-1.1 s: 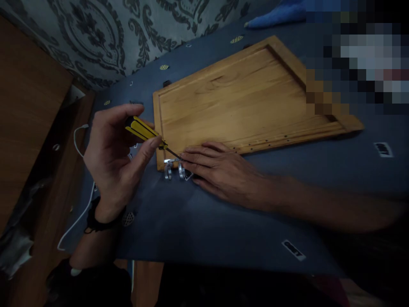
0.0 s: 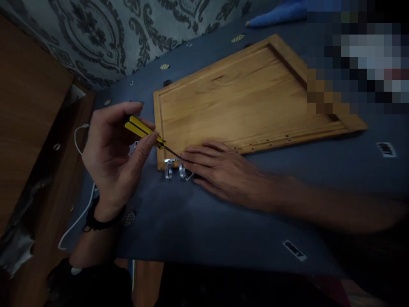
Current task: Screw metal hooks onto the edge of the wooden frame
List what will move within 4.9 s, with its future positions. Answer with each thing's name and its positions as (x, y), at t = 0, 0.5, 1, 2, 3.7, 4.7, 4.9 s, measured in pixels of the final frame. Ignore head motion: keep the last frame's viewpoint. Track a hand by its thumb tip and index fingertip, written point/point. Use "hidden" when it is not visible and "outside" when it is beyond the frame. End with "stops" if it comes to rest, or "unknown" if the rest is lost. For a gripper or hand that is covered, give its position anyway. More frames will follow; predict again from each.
yellow and black screwdriver: (151, 136) (153, 138) (152, 137) hidden (135, 131) (155, 136) (155, 136)

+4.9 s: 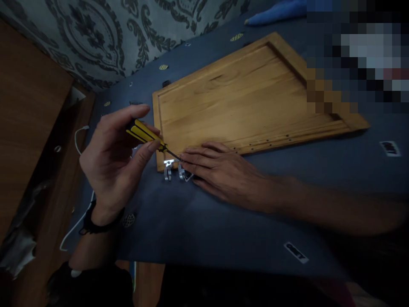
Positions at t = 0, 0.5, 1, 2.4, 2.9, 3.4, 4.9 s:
yellow and black screwdriver: (153, 138) (154, 140) (154, 139) (133, 132) (152, 139) stops
left hand: (161, 143)/(147, 108) (160, 144)/(150, 108) (160, 149)/(145, 110) (144, 138)/(119, 99) (162, 142)/(150, 108) (162, 140)/(152, 106) (158, 143)/(149, 107)

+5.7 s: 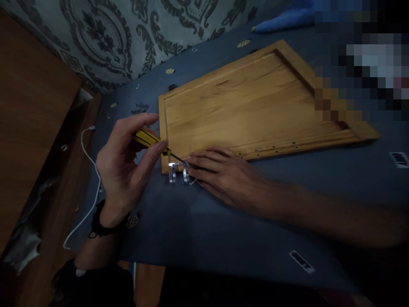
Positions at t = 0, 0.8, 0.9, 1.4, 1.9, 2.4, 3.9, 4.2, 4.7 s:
yellow and black screwdriver: (160, 146) (139, 141) (152, 146) (161, 149) (162, 148) (165, 153) (163, 148) (163, 146) (165, 145)
left hand: (166, 141)/(162, 113) (144, 131)/(133, 101) (157, 141)/(149, 109) (166, 148)/(167, 117) (169, 148)/(161, 114) (168, 159)/(179, 127) (172, 152)/(171, 118) (170, 149)/(168, 116) (172, 150)/(167, 120)

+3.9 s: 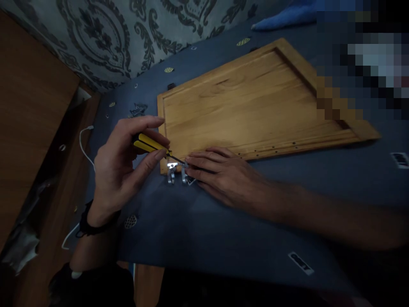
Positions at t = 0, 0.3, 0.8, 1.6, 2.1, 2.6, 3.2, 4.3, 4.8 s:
yellow and black screwdriver: (160, 149) (160, 147) (162, 146) (162, 147) (171, 145) (177, 145) (169, 143) (182, 137) (193, 138)
left hand: (169, 153)/(168, 118) (167, 150)/(165, 116) (170, 151)/(163, 120) (170, 133)/(165, 132) unknown
right hand: (193, 178)/(182, 172) (195, 179)/(181, 172) (194, 178)/(181, 171) (195, 179)/(181, 173) (194, 179)/(181, 174) (194, 179)/(181, 173) (194, 179)/(182, 173) (202, 171)/(181, 172) (199, 175)/(179, 174)

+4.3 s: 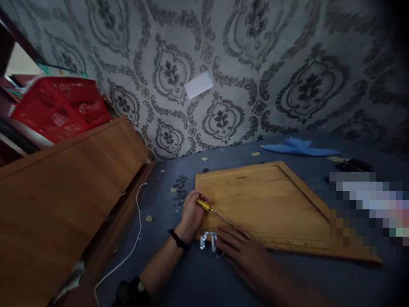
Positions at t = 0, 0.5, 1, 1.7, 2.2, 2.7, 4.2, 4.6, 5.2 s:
yellow and black screwdriver: (212, 211) (222, 217) (220, 217) (220, 217) (218, 215) (220, 201) (211, 212) (209, 215) (210, 215)
left hand: (201, 187)/(204, 188) (207, 202)/(208, 202) (216, 263)/(211, 218) (218, 258)/(211, 219) (218, 258)/(211, 219) (219, 258)/(211, 221) (219, 259)/(210, 223) stops
right hand: (228, 248)/(210, 243) (226, 251)/(209, 244) (224, 255)/(211, 245) (223, 255)/(211, 245) (226, 226)/(213, 214) (216, 206)/(210, 196) (200, 221)/(206, 216) (199, 225)/(204, 222) (199, 220)/(205, 221)

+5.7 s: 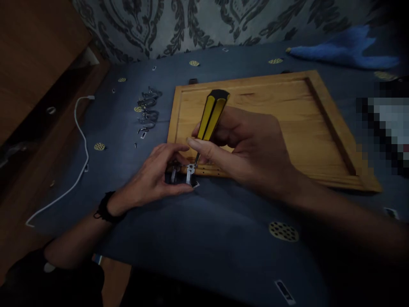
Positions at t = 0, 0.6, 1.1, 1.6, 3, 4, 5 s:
yellow and black screwdriver: (207, 127) (211, 124) (207, 128) (209, 139) hidden (180, 139) (180, 139)
small dark screw: (135, 145) (135, 145) (135, 145) (135, 145) (136, 146) (179, 155) (188, 168)
left hand: (195, 191)/(190, 151) (195, 191)/(190, 152) (196, 192)/(191, 153) (196, 193)/(191, 152) (195, 189)/(187, 166) (196, 190)/(190, 160) (195, 188)/(191, 159)
right hand: (181, 143)/(192, 143) (181, 142)/(196, 141) (184, 141)/(191, 142) (206, 143)/(206, 134) (142, 143)/(140, 148) (176, 156)/(183, 150) (191, 171)/(192, 170)

